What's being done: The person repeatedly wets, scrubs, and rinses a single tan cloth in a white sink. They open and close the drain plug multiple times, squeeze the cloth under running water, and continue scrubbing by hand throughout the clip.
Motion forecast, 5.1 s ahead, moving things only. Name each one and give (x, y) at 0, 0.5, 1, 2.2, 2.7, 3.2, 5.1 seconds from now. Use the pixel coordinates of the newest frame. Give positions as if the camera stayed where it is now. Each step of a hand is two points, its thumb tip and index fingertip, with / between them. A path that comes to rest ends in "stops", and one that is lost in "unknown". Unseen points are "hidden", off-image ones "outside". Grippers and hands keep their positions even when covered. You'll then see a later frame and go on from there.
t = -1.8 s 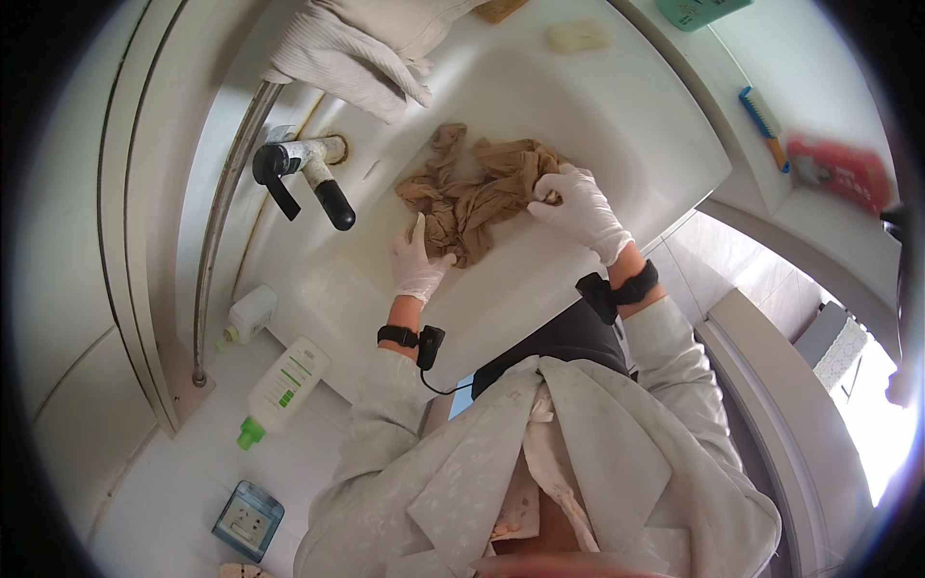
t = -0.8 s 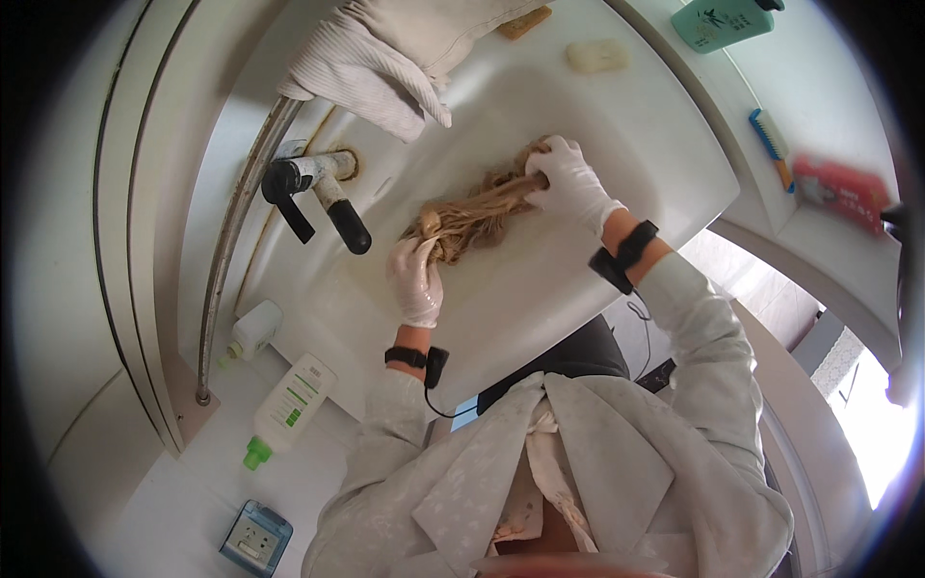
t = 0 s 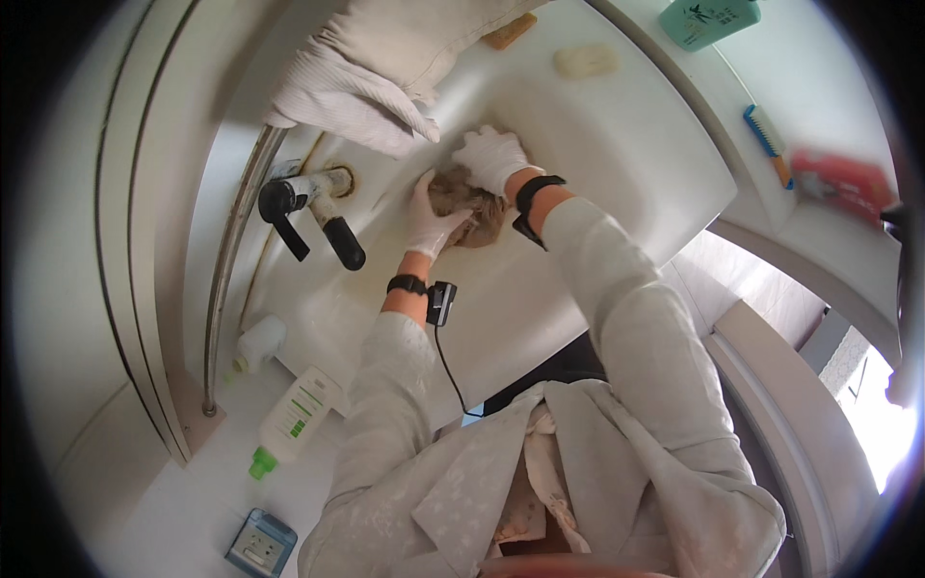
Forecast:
tan cloth: (471, 202) (472, 239) (469, 198) (437, 240) (469, 254) (457, 215) (465, 241)
left hand: (464, 212)/(439, 177) (447, 277)/(413, 251) (468, 218)/(442, 190) (408, 225)/(433, 212) (440, 306)/(418, 276) (471, 232)/(435, 197) (383, 299)/(378, 288)
right hand: (477, 177)/(462, 161) (537, 233)/(514, 206) (472, 186)/(459, 171) (432, 261)/(444, 248) (519, 237)/(515, 210) (473, 212)/(448, 186) (501, 245)/(483, 217)

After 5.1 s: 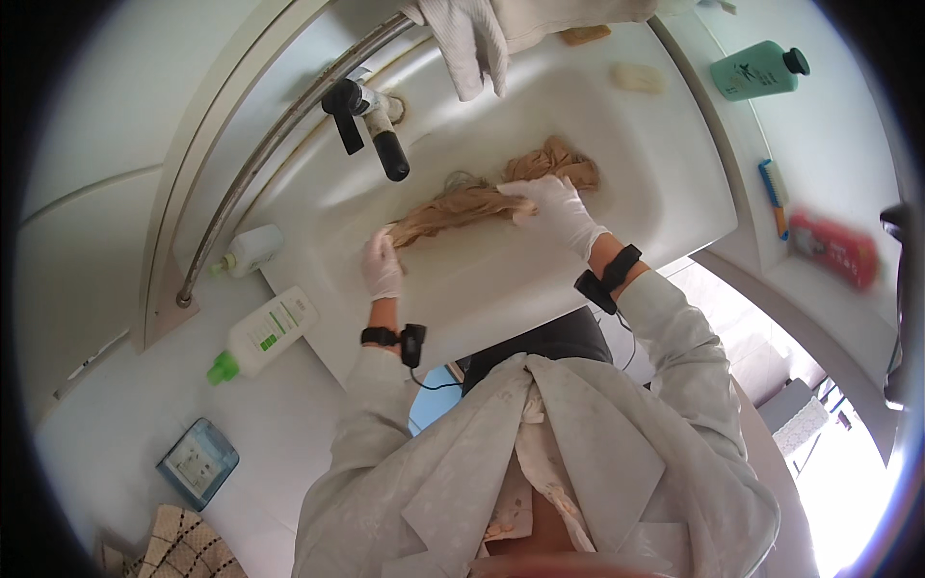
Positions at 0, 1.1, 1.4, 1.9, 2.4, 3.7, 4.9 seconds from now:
tan cloth: (484, 202) (477, 185) (392, 184) (467, 197) (471, 189) (480, 166) (489, 202)
left hand: (388, 238)/(385, 228) (411, 217)/(408, 202) (301, 261)/(283, 243) (387, 243)/(388, 241) (456, 213)/(451, 185) (471, 197)/(450, 159) (459, 251)/(446, 211)
right hand: (520, 212)/(509, 184) (491, 210)/(488, 164) (488, 169)/(482, 142) (496, 225)/(467, 196) (466, 185)/(452, 158) (485, 173)/(479, 141) (524, 204)/(525, 169)

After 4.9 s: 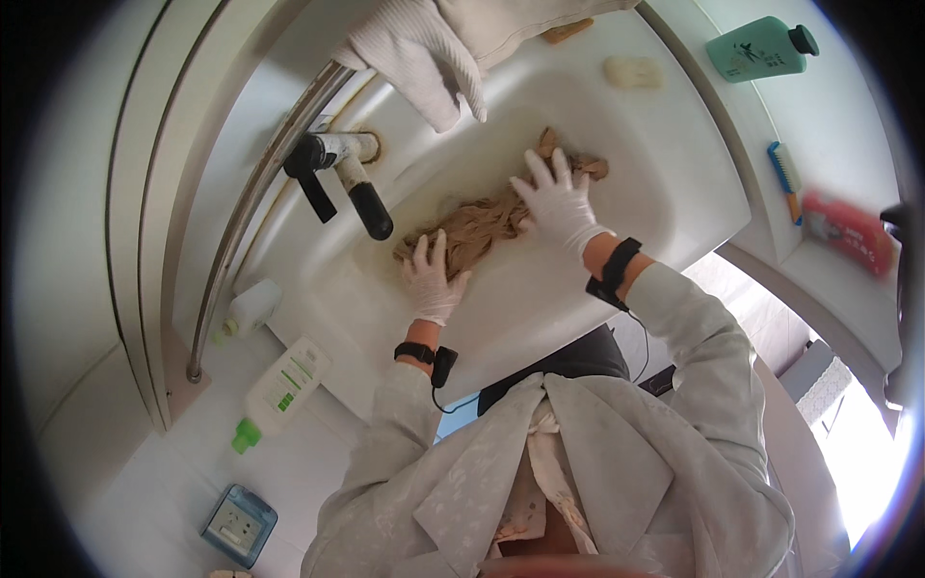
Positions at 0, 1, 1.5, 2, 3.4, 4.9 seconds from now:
tan cloth: (487, 221) (493, 215) (394, 280) (396, 266) (494, 254) (405, 319)
left hand: (463, 274)/(443, 236) (437, 274)/(414, 252) (364, 339)/(317, 308) (415, 291)/(395, 275) (447, 241)/(446, 234) (364, 327)/(356, 335)
right hand: (524, 219)/(519, 181) (539, 223)/(526, 191) (458, 251)/(446, 216) (407, 317)/(400, 290) (521, 206)/(503, 208) (448, 247)/(448, 226)

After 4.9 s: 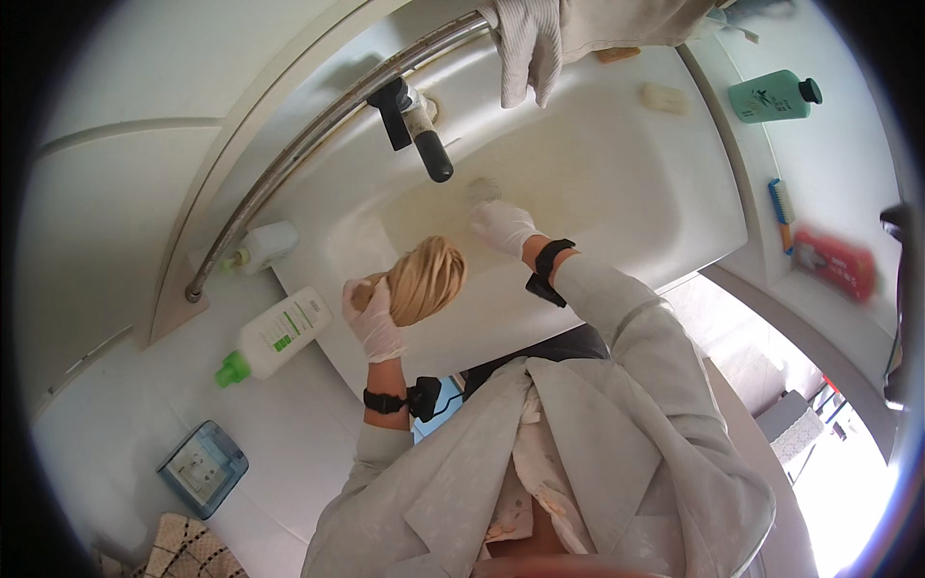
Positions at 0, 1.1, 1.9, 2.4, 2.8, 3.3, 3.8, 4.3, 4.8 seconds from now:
tan cloth: (423, 279) (396, 318) (405, 322) (403, 327) stops
metal drain plug: (483, 191) (488, 188) (615, 239) (614, 245) (613, 250) (605, 250) (582, 216) (536, 218) (536, 218)
left hand: (381, 280)/(372, 286) (354, 323)/(349, 332) (366, 315)/(361, 323) (361, 320)/(361, 333) (362, 320)/(362, 332) (363, 319)/(361, 329) (365, 325)/(364, 335) (364, 332)/(361, 341) (365, 333)/(363, 342)
right hand: (470, 227)/(472, 209) (505, 192)/(505, 187) (610, 227)/(615, 218) (608, 225)/(613, 218) (607, 227)/(612, 220) (598, 224)/(604, 215) (584, 190)/(590, 181) (448, 256)/(448, 248) (426, 239)/(415, 225)

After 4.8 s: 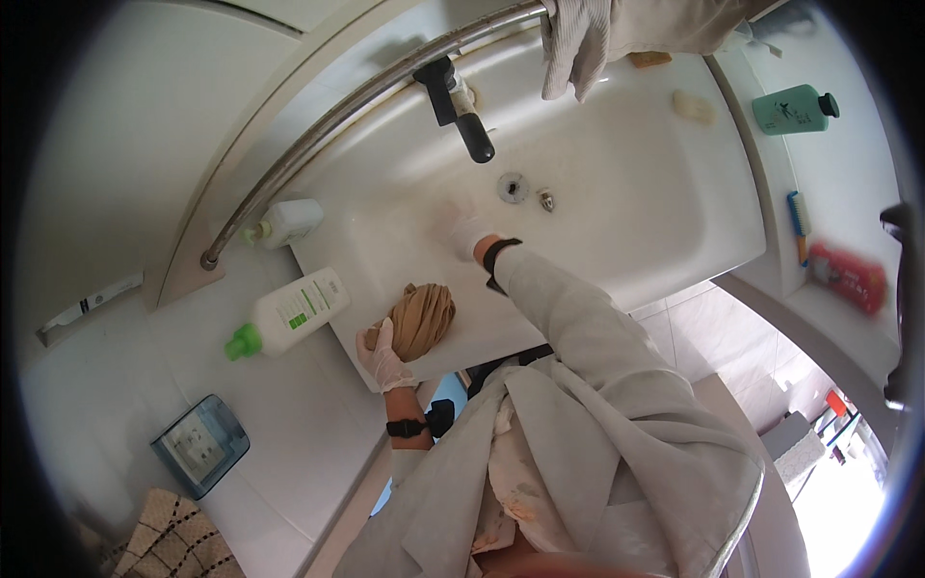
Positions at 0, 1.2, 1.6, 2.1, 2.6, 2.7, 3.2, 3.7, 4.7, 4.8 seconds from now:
tan cloth: (419, 319) (456, 258) (456, 258) (456, 258) (456, 258) (456, 258) (456, 258) (447, 252) stops
metal drain plug: (546, 201) (546, 201) (546, 201) (546, 201) (546, 201) (552, 200) (576, 198) (593, 196) (525, 184) (519, 184)
black faucet lever: (438, 95) (438, 95) (433, 81) (425, 80) (425, 80) (438, 79) (438, 94) stops
left hand: (383, 319)/(380, 329) (414, 143)/(425, 130) (421, 106)/(428, 96) (480, 143)/(503, 139) (435, 118)/(425, 96) (445, 107)/(429, 74) (453, 162)/(423, 121) (450, 276)/(423, 236) (467, 283)/(455, 248) (468, 283)/(456, 248)
right hand: (450, 230)/(439, 217) (526, 153)/(504, 157) (501, 148)/(482, 152) (505, 146)/(488, 143) (477, 151)/(460, 148) (511, 142)/(492, 140) (560, 204)/(559, 193) (583, 185)/(588, 181) (529, 188)/(523, 184) (526, 188)/(519, 183)

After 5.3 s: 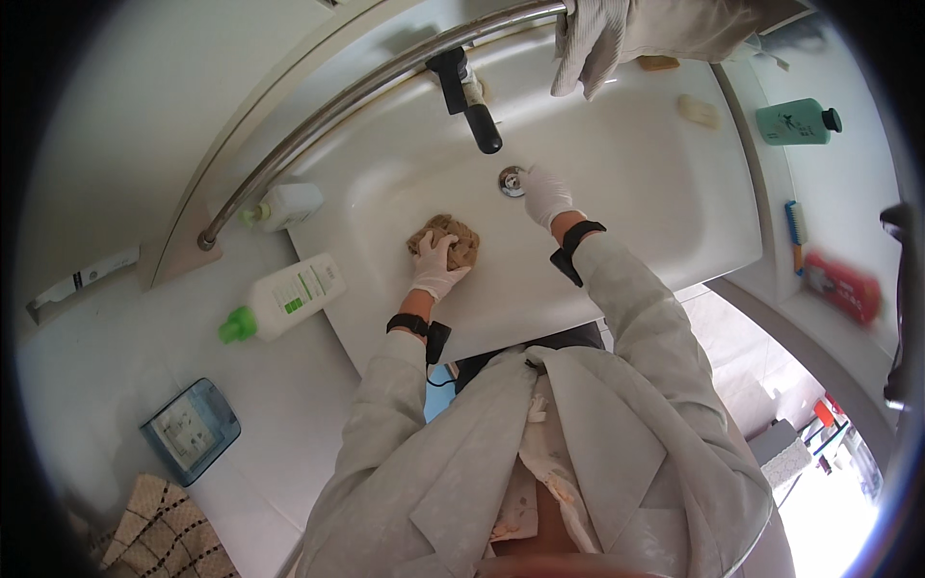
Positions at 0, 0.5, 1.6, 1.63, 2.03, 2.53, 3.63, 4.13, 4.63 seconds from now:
black faucet lever: (451, 85) (451, 85) (448, 63) stops
left hand: (467, 271)/(454, 240) (466, 272)/(453, 239) (435, 77)/(453, 71) (436, 76)/(453, 71) (420, 94)/(430, 84) (452, 249)/(423, 230) (414, 292)/(400, 274) (409, 283)/(373, 241) (401, 283)/(377, 248)
right hand: (528, 191)/(525, 180) (518, 204)/(517, 183) (500, 159)/(486, 155) (499, 160)/(486, 155) (505, 162)/(490, 164) (488, 181)/(488, 182) (484, 212)/(473, 207) (443, 255)/(443, 221) (470, 223)/(454, 207)

